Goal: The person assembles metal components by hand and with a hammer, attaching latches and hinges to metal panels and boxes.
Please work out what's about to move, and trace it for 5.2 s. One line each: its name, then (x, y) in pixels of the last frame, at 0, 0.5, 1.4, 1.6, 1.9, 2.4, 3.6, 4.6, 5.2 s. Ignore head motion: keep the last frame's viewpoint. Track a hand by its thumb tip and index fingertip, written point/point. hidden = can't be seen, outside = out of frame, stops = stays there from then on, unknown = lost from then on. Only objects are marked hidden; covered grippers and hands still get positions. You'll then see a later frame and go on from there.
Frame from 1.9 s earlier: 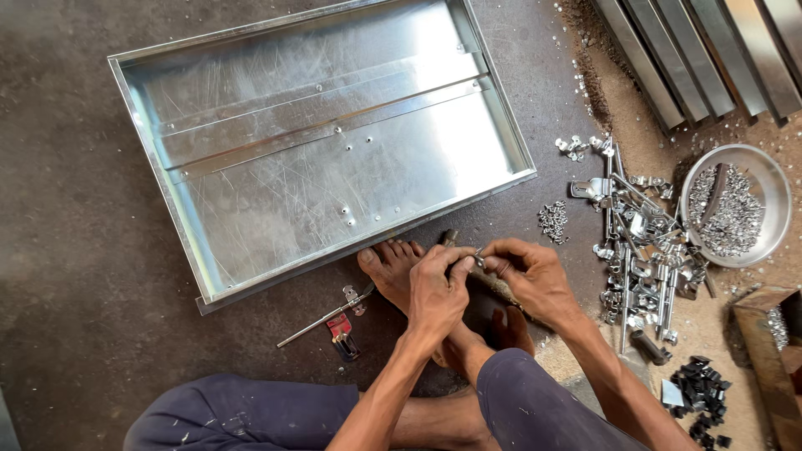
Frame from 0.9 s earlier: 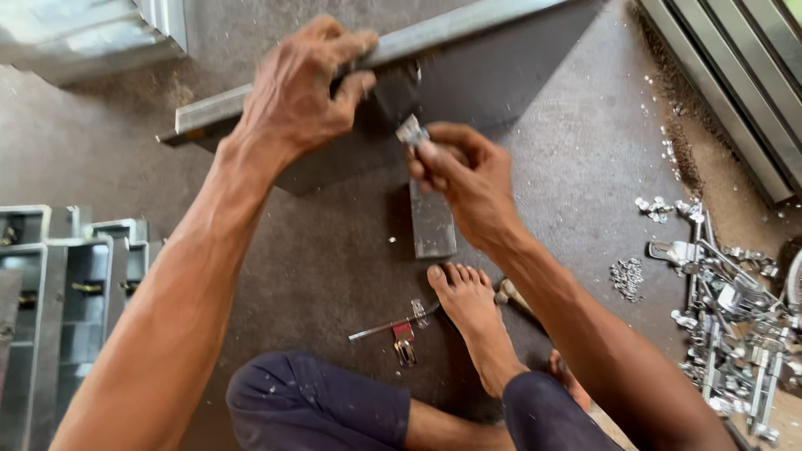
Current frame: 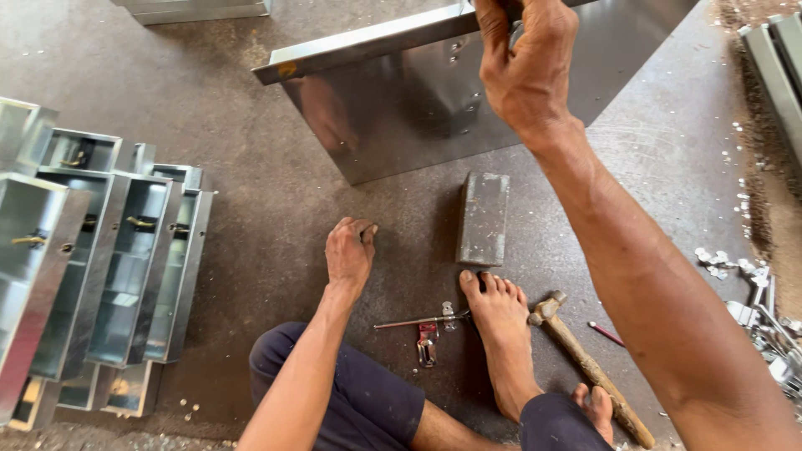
shallow galvanized metal tray panel: (451, 81) (462, 79) (485, 80) (491, 86) (495, 88) (487, 86) (515, 92) (519, 187) (514, 184)
small metal latch bracket: (497, 56) outside (473, 102) (478, 113) (479, 123) (485, 122) (493, 124) hidden hidden
left hand: (372, 227)/(371, 222) (445, 53)/(456, 43) (467, 95)/(471, 86) (467, 108)/(472, 102) (481, 115)/(486, 95) (482, 115)/(490, 99) (484, 115)/(472, 69) (473, 231)/(482, 202) (463, 252)/(463, 244)
right hand: outside (504, 9)/outside (477, 118)/(483, 102) (482, 123)/(489, 109) (481, 133)/(488, 118) (487, 135)/(496, 121) (494, 129)/(498, 117) (549, 209)/(529, 216) (532, 243)/(527, 249)

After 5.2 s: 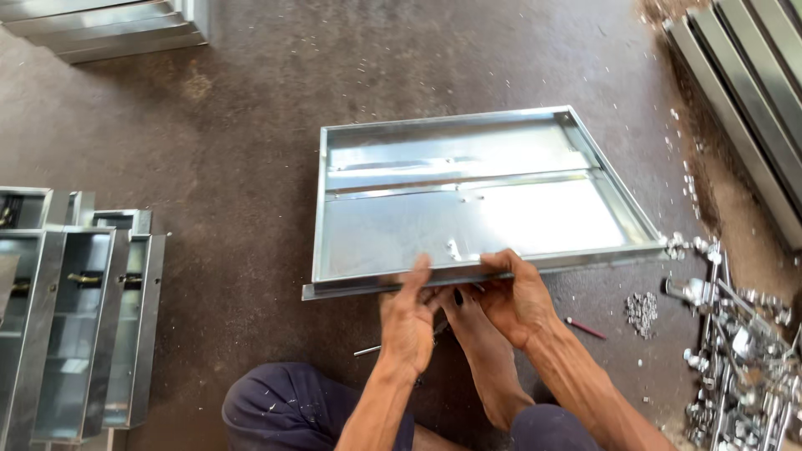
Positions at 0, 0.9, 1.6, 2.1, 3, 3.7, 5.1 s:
shallow galvanized metal tray panel: (470, 198) (475, 200) (456, 220) (456, 213) (466, 206) (466, 202) (489, 207)
wooden-handled hammer: (537, 339) (537, 339) (537, 339) (537, 339) (542, 340) (495, 307) (550, 327)
left hand: (426, 273)/(426, 264) (447, 274)/(441, 267) (440, 306)/(440, 306) (446, 310)/(445, 307) (439, 305)/(440, 300) (443, 304)/(440, 299) (445, 261)/(444, 266)
right hand: (492, 256)/(488, 262) (498, 264)/(499, 270) (536, 288)/(550, 276) (538, 289)/(548, 279) (593, 398)/(595, 382) (538, 348)/(552, 369) (556, 342)/(572, 308)

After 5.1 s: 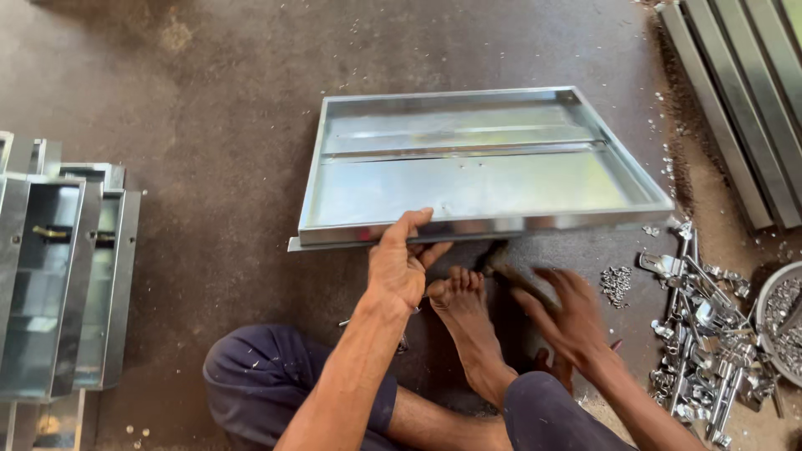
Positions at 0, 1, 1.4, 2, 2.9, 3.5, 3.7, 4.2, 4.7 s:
shallow galvanized metal tray panel: (470, 163) (461, 160) (458, 158) (456, 144) (450, 138) (450, 138) (455, 147) (454, 141) (440, 126)
wooden-handled hammer: (520, 282) (518, 303) (518, 303) (519, 283) (502, 263) (510, 267) (513, 247) (658, 337) (547, 270)
left hand: (423, 215)/(421, 221) (379, 226)/(426, 221) (411, 255)/(414, 239) (366, 192)/(335, 201) (366, 207)/(342, 195) (365, 209)/(341, 198) (370, 208)/(343, 196) (367, 215)/(343, 206) (396, 206)/(374, 206)
right hand: (521, 299)/(538, 268) (492, 230)/(490, 217) (491, 232)/(487, 225) (544, 320)/(563, 308) (526, 321)/(523, 332) (518, 314)/(519, 326) (537, 300)/(531, 316) (535, 315)/(532, 321) (570, 317)/(585, 317)

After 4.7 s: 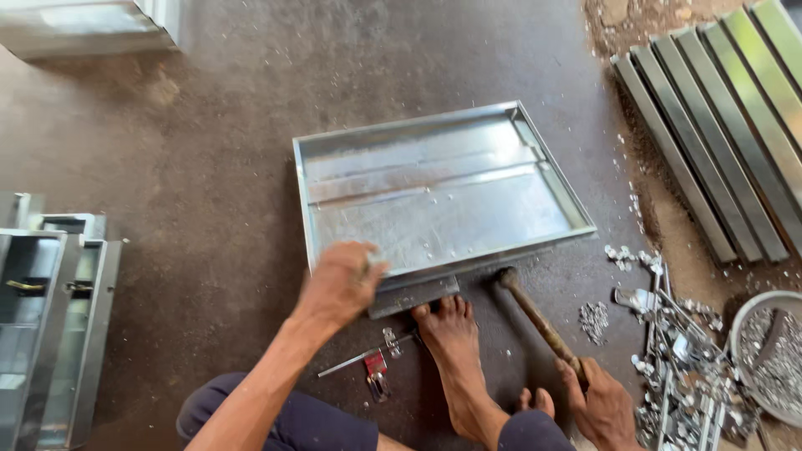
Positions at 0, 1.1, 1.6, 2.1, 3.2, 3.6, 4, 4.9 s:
shallow galvanized metal tray panel: (432, 194) (447, 193) (459, 211) (437, 249) stops
wooden-handled hammer: (540, 323) hidden hidden (574, 356) stops
sliding bolt latch with hasp: (372, 357) (332, 359) (346, 333) (316, 320) (332, 385) (434, 257) (413, 241) (411, 240)
left hand: (396, 267)/(375, 267) (392, 351)/(389, 329) (344, 339)/(346, 320) (323, 319)/(322, 307) (335, 367)/(332, 371) (466, 252)/(452, 250) (439, 232)/(429, 234) (418, 239)/(415, 232)
right hand: (567, 370)/(582, 370) (518, 270)/(498, 252) (504, 284)/(499, 276) (606, 323)/(622, 302) (630, 296)/(633, 298) (596, 273)/(592, 276) (579, 261)/(569, 258) (422, 222)/(421, 222)

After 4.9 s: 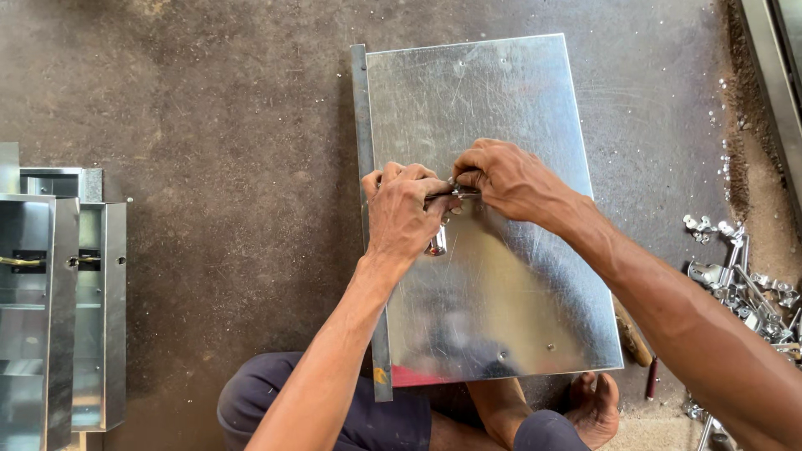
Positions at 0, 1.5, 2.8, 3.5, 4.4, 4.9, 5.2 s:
shallow galvanized metal tray panel: (482, 213) (482, 213) (499, 191) (426, 191) (411, 178) (421, 187) (428, 178)
wooden-handled hammer: (632, 338) (632, 338) (632, 338) (632, 338) (591, 268) (629, 282) (628, 372)
sliding bolt latch with hasp: (449, 200) (451, 198) (541, 303) (489, 278) (450, 295) (462, 307) (462, 305)
left hand: (457, 200)/(453, 189) (448, 196)/(454, 185) (451, 315)/(482, 293) (393, 235)/(412, 216) (388, 223)/(408, 217) (413, 233)/(429, 230) (415, 228)/(430, 224)
right hand: (464, 178)/(460, 175) (464, 201)/(478, 179) (564, 230)/(530, 216) (512, 223)/(474, 228) (558, 281)/(581, 254) (622, 302)/(634, 289) (654, 395)/(660, 375)

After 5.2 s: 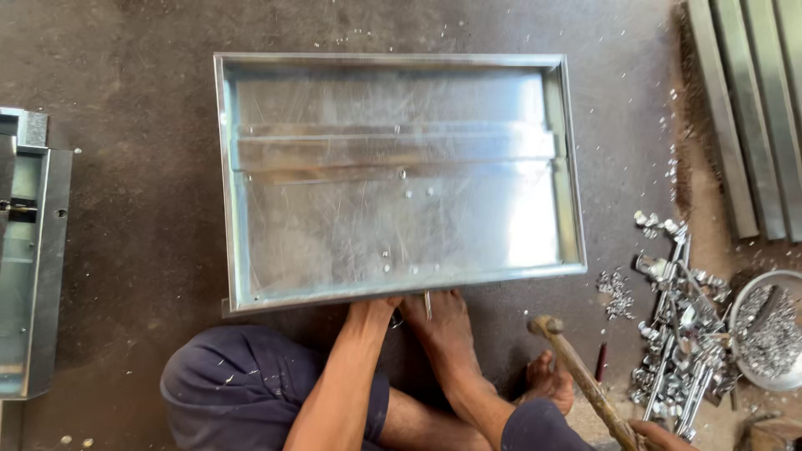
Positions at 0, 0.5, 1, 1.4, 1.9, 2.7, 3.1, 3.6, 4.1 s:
shallow galvanized metal tray panel: (399, 178) (395, 170) (398, 174) (391, 182) (436, 188) (444, 168) (446, 172) (457, 180) (450, 182)
wooden-handled hammer: (583, 376) (481, 231) (627, 270) (468, 235) (568, 217) (557, 199) (491, 232) (547, 220) hidden
sliding bolt latch with hasp: (426, 306) (429, 295) (431, 296) (427, 299) (459, 308) (462, 290) (449, 292) (465, 299) (460, 301)
left hand: (384, 226)/(398, 224) (392, 219)/(405, 217) (400, 221)/(410, 218) (405, 220)/(415, 217) (440, 249)/(445, 247) (410, 279)/(460, 220) (419, 255)/(464, 223) (405, 260)/(469, 219) (396, 271)/(466, 220)
right hand: (605, 398)/(611, 379) (512, 294)/(511, 304) (539, 331)/(533, 331) (505, 294)/(509, 315) (551, 289)/(573, 281) (567, 279)/(548, 285) (513, 298)/(505, 318) (550, 299)/(532, 287) (523, 323)/(519, 309)

